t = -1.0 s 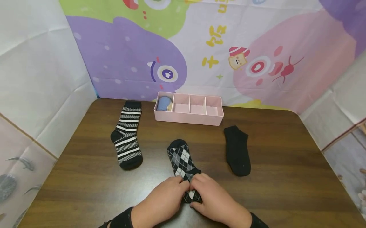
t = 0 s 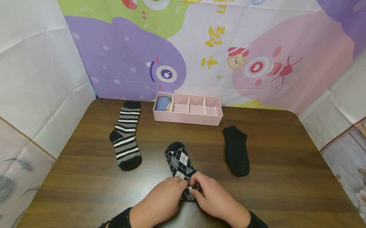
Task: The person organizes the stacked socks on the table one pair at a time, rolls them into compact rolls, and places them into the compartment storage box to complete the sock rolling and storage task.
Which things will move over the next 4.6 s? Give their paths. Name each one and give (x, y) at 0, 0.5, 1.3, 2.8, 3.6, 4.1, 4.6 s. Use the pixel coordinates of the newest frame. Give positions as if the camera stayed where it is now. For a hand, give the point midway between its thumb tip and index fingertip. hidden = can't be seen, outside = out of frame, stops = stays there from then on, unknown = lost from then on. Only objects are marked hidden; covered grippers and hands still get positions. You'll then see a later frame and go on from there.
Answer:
black and gray argyle socks: (183, 173) (183, 173) (184, 175) (186, 176) (184, 177) (185, 179) (187, 184)

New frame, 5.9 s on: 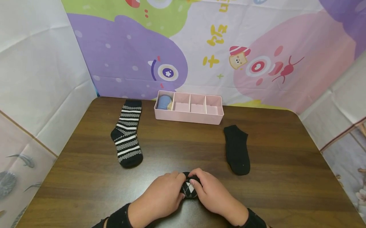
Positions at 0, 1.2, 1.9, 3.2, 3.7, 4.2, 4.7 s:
left hand: (182, 186) (181, 180) (179, 185) (184, 181) (187, 183) (186, 182) (167, 136)
right hand: (187, 175) (184, 185) (183, 184) (189, 181) stops

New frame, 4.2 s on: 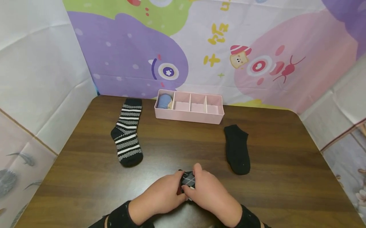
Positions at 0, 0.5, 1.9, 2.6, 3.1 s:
black and gray argyle socks: (188, 182) (187, 183) (189, 183) (188, 178) (190, 106)
left hand: (186, 182) (167, 136) (156, 102) (157, 107) (156, 107)
right hand: (186, 178) (187, 178) (188, 178) (190, 170) (190, 103)

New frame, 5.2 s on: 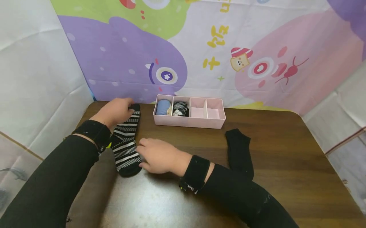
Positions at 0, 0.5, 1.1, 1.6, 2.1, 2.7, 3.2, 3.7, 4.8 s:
black and white striped socks: (125, 139) (126, 140) (134, 149) (146, 167) (164, 173) (175, 171) (177, 167) (174, 169) (173, 167)
left hand: (135, 108) (130, 123) (134, 131) (144, 148) (164, 150) (176, 148) (177, 177) (176, 204) (175, 200)
right hand: (140, 155) (136, 169) (145, 179) (160, 194) (172, 203) (179, 199) stops

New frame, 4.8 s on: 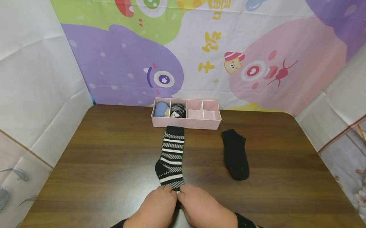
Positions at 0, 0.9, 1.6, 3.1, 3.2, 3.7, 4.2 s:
left hand: (172, 198) (173, 195) (168, 192) (171, 189) (172, 190) (171, 189) (171, 187)
right hand: (178, 199) (178, 196) (175, 194) (177, 192) (177, 191) (176, 188) (178, 194)

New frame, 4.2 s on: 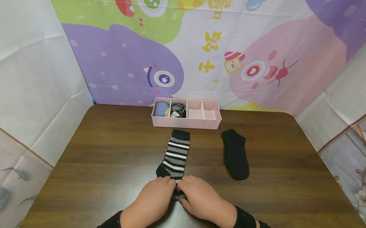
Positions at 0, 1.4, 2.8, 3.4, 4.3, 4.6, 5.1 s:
black and white striped socks: (174, 166) (176, 169) (180, 170) (179, 175) (179, 172) (180, 174) (180, 175)
right hand: (178, 193) (175, 193) (178, 187) (178, 186) (177, 188) (176, 185) (177, 188)

